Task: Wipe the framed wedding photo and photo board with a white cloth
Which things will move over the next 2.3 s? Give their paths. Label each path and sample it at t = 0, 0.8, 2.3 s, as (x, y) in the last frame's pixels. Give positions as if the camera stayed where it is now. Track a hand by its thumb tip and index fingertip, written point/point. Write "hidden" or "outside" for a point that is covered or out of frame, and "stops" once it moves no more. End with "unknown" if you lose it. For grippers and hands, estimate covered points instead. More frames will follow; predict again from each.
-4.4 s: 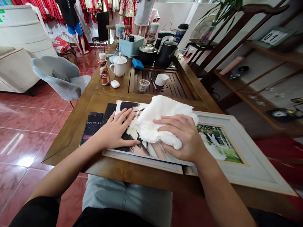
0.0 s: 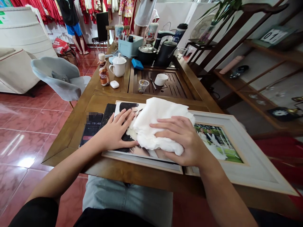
white cloth: (159, 124) (161, 120) (163, 119)
right hand: (160, 145)/(156, 138) (160, 141)/(157, 135) (159, 139)/(157, 133)

